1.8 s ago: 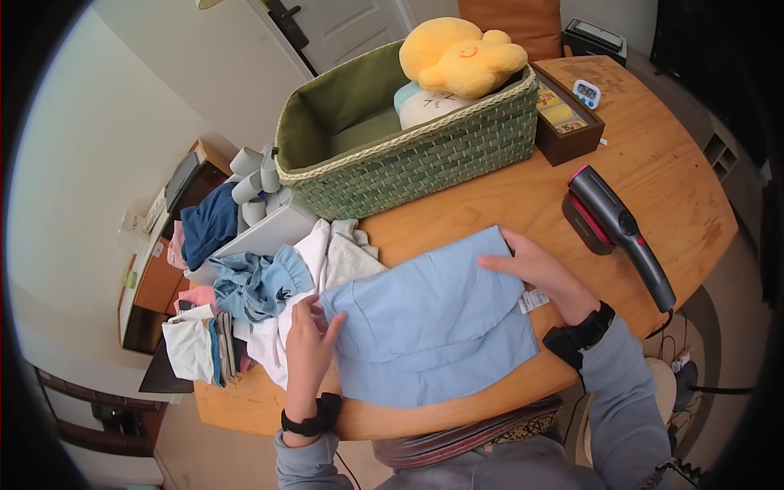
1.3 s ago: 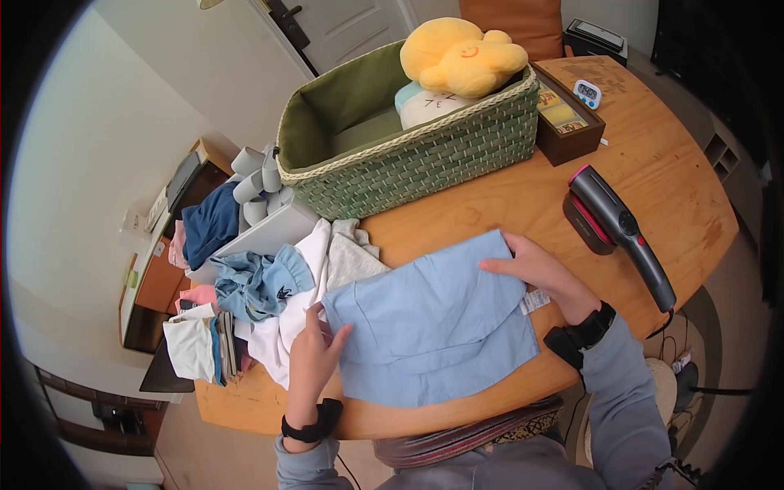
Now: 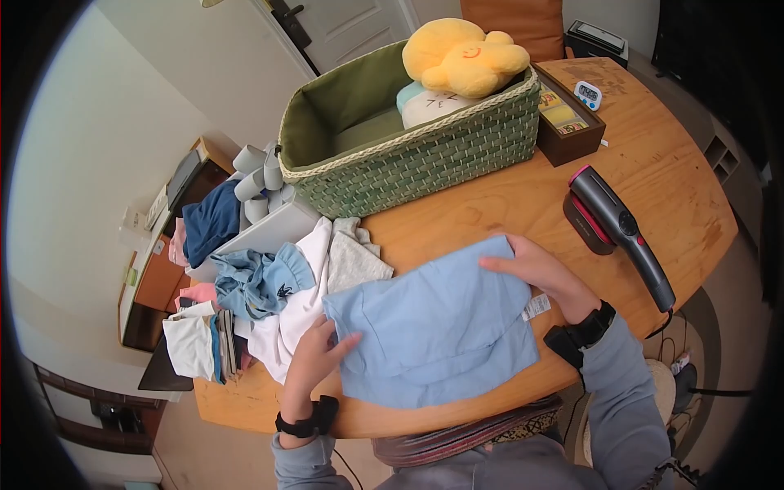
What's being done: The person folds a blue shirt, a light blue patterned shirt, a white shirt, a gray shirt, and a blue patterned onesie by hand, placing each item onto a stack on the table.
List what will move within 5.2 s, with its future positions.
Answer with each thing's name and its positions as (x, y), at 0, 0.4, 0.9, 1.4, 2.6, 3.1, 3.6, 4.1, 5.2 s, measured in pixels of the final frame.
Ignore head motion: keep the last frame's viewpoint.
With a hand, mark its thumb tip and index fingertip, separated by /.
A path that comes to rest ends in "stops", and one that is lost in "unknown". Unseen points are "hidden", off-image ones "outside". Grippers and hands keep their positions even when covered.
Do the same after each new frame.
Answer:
plain light blue garment: (434, 326) (433, 329) (429, 332) (358, 345) (184, 349) (197, 339) (207, 338) (206, 335) (207, 346)
left hand: (358, 337)/(342, 335) (364, 339)/(349, 337) (351, 335)/(348, 311) (323, 353)/(339, 342) (169, 377)/(160, 351) (147, 326)/(143, 317) (159, 331)/(156, 342) (164, 345)/(161, 344) (170, 356)/(173, 362)
right hand: (482, 261)/(476, 247) (482, 263)/(479, 257) (477, 263)/(468, 257) (381, 325)/(372, 320) (408, 294)/(400, 297) (403, 301)/(394, 305) (405, 305)/(397, 309) unknown

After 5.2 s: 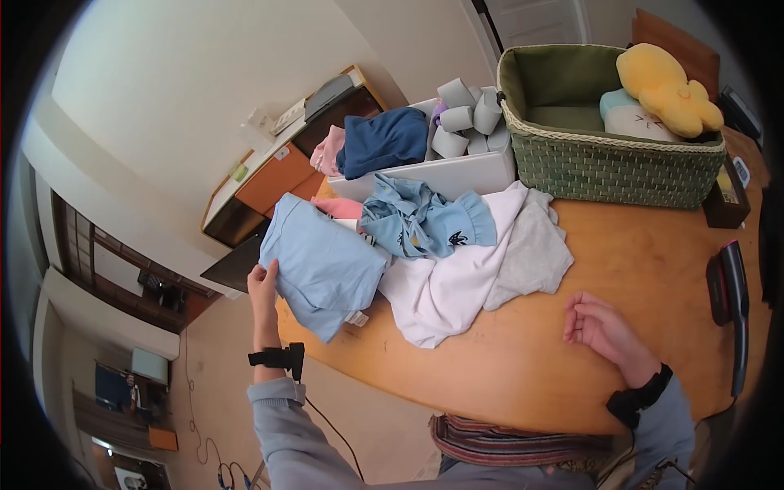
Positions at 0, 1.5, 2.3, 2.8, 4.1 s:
plain light blue garment: (323, 265) (314, 271) (308, 260) (263, 222) (312, 252)
left hand: (274, 261)/(274, 267) (273, 282)/(274, 285) (268, 263)/(277, 256) (239, 254)/(245, 244) (409, 253)/(416, 235)

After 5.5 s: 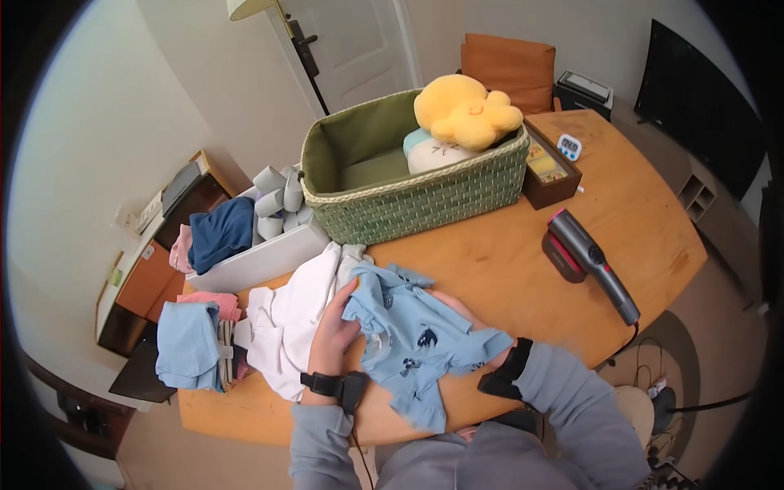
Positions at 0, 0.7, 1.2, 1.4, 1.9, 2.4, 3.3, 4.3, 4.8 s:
blue patterned T-shirt: (414, 339) (413, 319) (420, 312) (420, 314) (420, 313) (419, 313) (414, 321) (435, 317) (391, 335)
left hand: (351, 284)/(365, 280) (356, 288)/(372, 279) (362, 296)/(375, 285) (363, 297)/(375, 286) (362, 296)/(375, 285) (362, 294)/(375, 286) (364, 296)/(375, 283) (379, 348)/(393, 325) (279, 335)/(292, 315)
right hand: (426, 295)/(405, 296) (425, 292)/(413, 281) (431, 283)/(421, 275) (437, 286)/(428, 278) unknown

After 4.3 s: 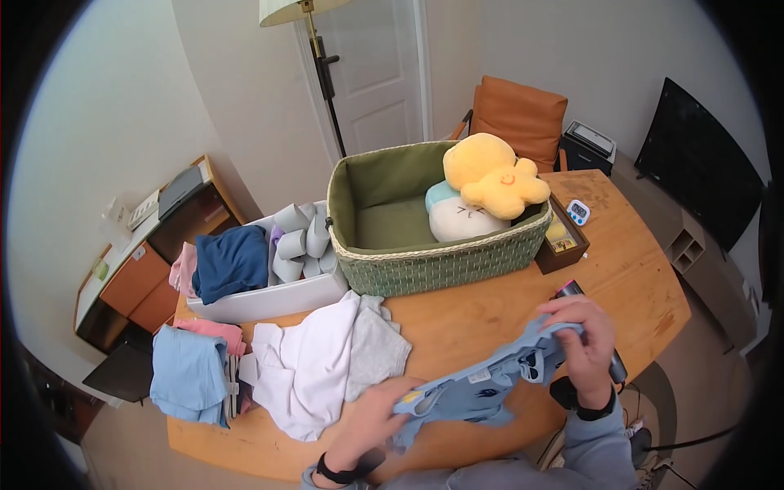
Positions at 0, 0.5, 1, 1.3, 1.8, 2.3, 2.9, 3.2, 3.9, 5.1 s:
blue patterned T-shirt: (475, 390) (448, 411) (432, 383) (432, 382) (430, 378) (430, 376) (433, 375) (430, 378) (430, 376) (442, 361)
left hand: (411, 408)/(425, 388) (330, 405)/(345, 388) (348, 352)/(342, 345) (355, 356)/(347, 355) (348, 349)/(346, 355) (348, 374)/(342, 357) (363, 357)/(362, 341) (379, 364)/(369, 347) (371, 361)/(384, 365) (376, 397)/(394, 387)
right hand: (548, 332)/(547, 324) (542, 322)/(539, 313) (486, 329)/(486, 313) (490, 329)/(492, 321) (492, 321)/(493, 322) (502, 333)/(500, 318) (481, 333)/(474, 315) (477, 329)/(474, 308) (476, 328)/(467, 329) (483, 326)/(475, 310)

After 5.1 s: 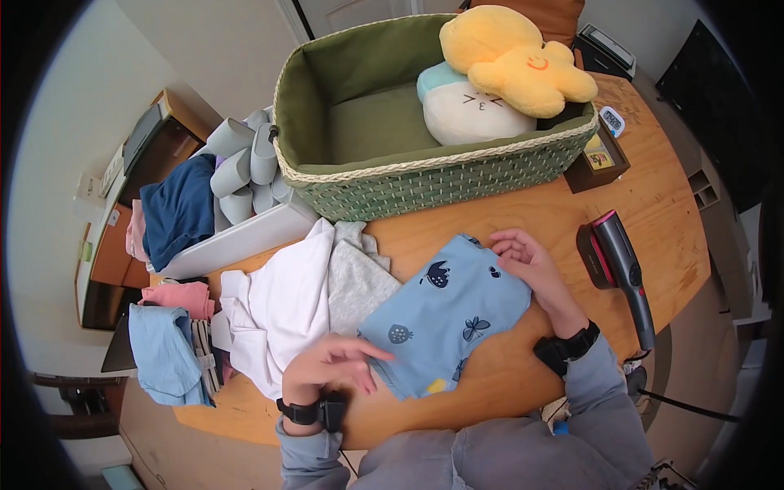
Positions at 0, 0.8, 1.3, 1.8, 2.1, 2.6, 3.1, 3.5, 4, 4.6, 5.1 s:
blue patterned T-shirt: (446, 314) (444, 354) (447, 354) (458, 349) (502, 262) (506, 241) (503, 235) stops
white collared shirt: (278, 306) (278, 306) (278, 306) (278, 306) (278, 306) (278, 306) (278, 306) (278, 306) (278, 306) (269, 318) (420, 357)
left hand: (362, 374)/(385, 352) (377, 359)/(393, 330) (415, 380)/(433, 330) (413, 371)/(430, 327) (406, 351)/(410, 309) (406, 354)/(419, 325) (405, 352)/(418, 327) (403, 352)/(418, 328) (309, 310)/(301, 285) (292, 303)/(289, 286) (401, 431)/(437, 394)
right hand: (501, 265)/(491, 242) (487, 315)/(461, 274) (483, 315)/(460, 267) (483, 319)/(459, 275) (549, 224)/(545, 204) (563, 212)/(560, 189) (555, 248)/(530, 226) (506, 270)/(482, 266) unknown

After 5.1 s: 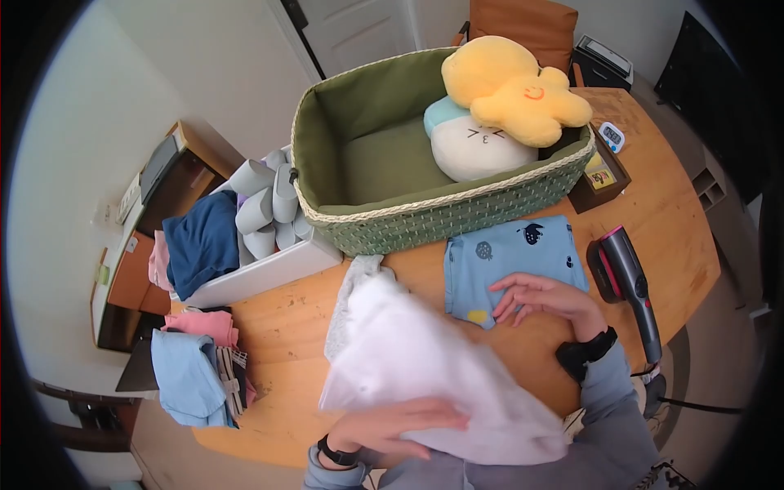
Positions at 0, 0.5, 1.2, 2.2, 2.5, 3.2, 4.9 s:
white collared shirt: (435, 377) (478, 371) (478, 371) (478, 372) (478, 372) (480, 374) hidden
left hand: (418, 446)/(451, 410) (408, 362)/(419, 337) stops
right hand: (516, 294)/(494, 291) (515, 301)/(493, 289) (515, 297)/(493, 289) (514, 296)/(493, 289) (514, 304)/(493, 289) (514, 313)/(493, 290) unknown

